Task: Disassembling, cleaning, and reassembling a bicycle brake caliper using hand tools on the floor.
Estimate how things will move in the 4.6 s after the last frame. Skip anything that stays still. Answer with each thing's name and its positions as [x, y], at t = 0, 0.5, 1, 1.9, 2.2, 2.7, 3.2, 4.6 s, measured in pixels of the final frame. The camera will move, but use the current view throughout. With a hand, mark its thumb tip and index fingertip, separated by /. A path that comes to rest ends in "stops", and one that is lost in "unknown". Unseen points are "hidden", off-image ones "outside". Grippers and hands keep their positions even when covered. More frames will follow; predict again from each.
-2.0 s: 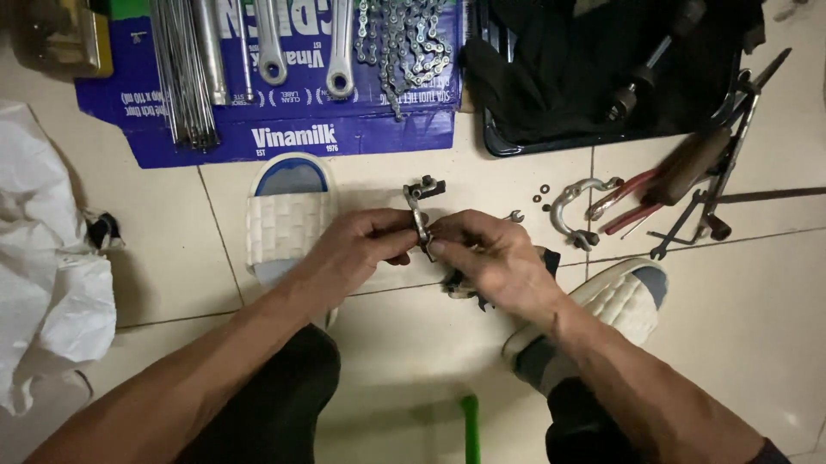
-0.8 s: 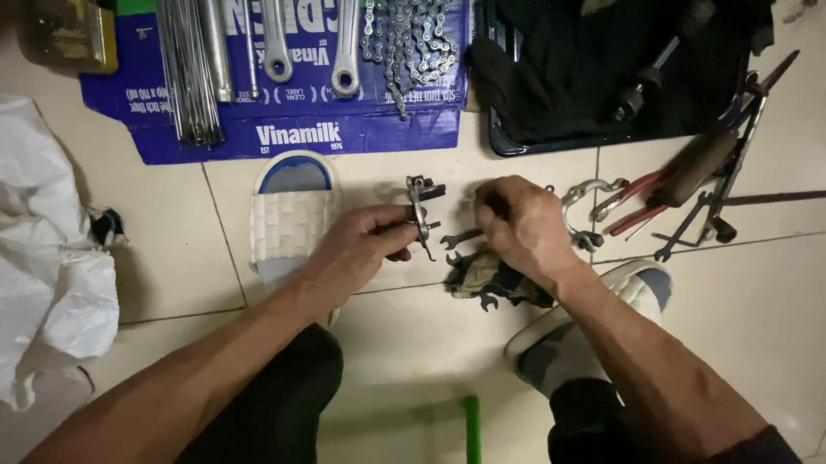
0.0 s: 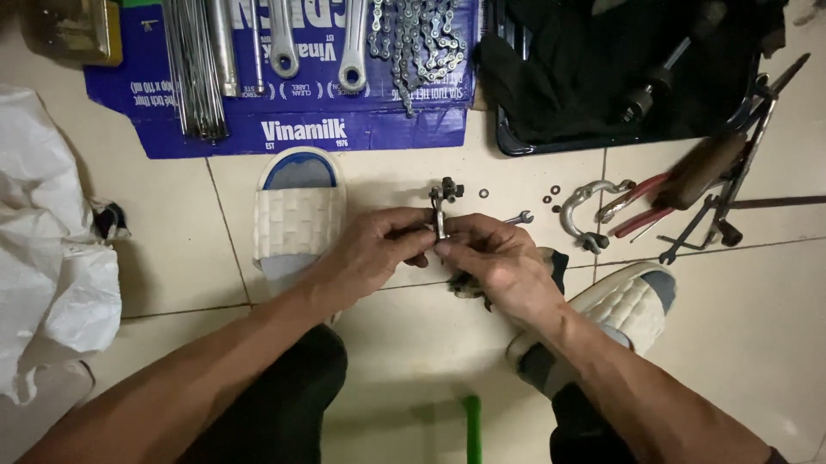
silver brake caliper arm: [440, 217] [446, 219] [450, 224] [451, 220] [446, 220] [434, 231] [432, 224] [457, 259]
pivot bolt with wire spring: [439, 232] [443, 238] [436, 259] [425, 261] [429, 240] [411, 240] [407, 232] hidden
left hand: [432, 235]/[439, 223] [438, 237]/[444, 229] [428, 236]/[442, 232] [439, 226]/[448, 236] [455, 280]/[451, 246] [438, 255]/[425, 262] [431, 247]/[428, 241] [465, 277]/[426, 184]
right hand: [437, 250]/[437, 234] [440, 255]/[442, 241] [451, 273]/[466, 199] [477, 238]/[475, 235] [478, 244]/[476, 240] [452, 280]/[463, 266] [451, 265]/[454, 242] [499, 211]/[484, 266]

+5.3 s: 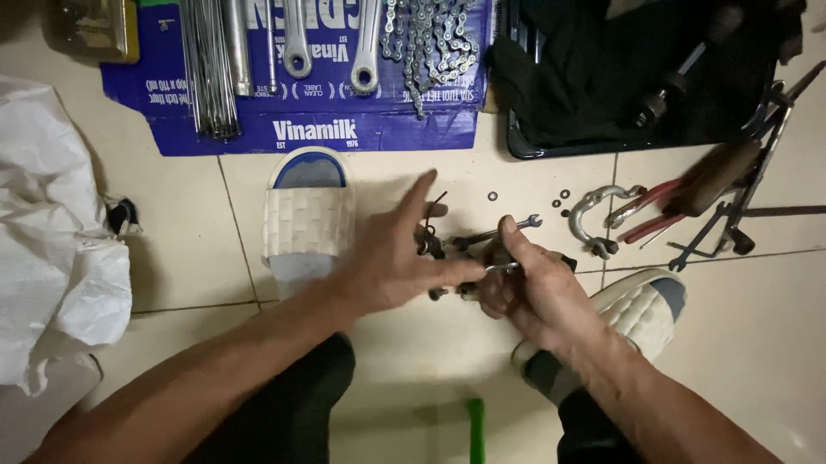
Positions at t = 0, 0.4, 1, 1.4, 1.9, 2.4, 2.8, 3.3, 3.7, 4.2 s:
silver brake caliper arm: [478, 268] [452, 265] [443, 257] [448, 253] [452, 255] [455, 258] [451, 255] stops
pivot bolt with wire spring: [427, 231] [431, 211] [443, 220] [448, 226] [451, 229] [453, 233] [466, 239] [469, 241] [471, 242] [474, 247]
left hand: [480, 273]/[426, 174] [453, 233]/[458, 216] [457, 257]/[459, 227] [449, 271]/[456, 227] [460, 268]/[458, 238] [456, 267]/[454, 246] [453, 252]/[463, 228] [453, 252]/[458, 229] stops
right hand: [510, 219]/[486, 266] [503, 234]/[474, 259] [462, 273]/[478, 294] [448, 283]/[473, 285] [464, 283]/[470, 291] [468, 286]/[470, 276] [483, 255]/[475, 241] stops

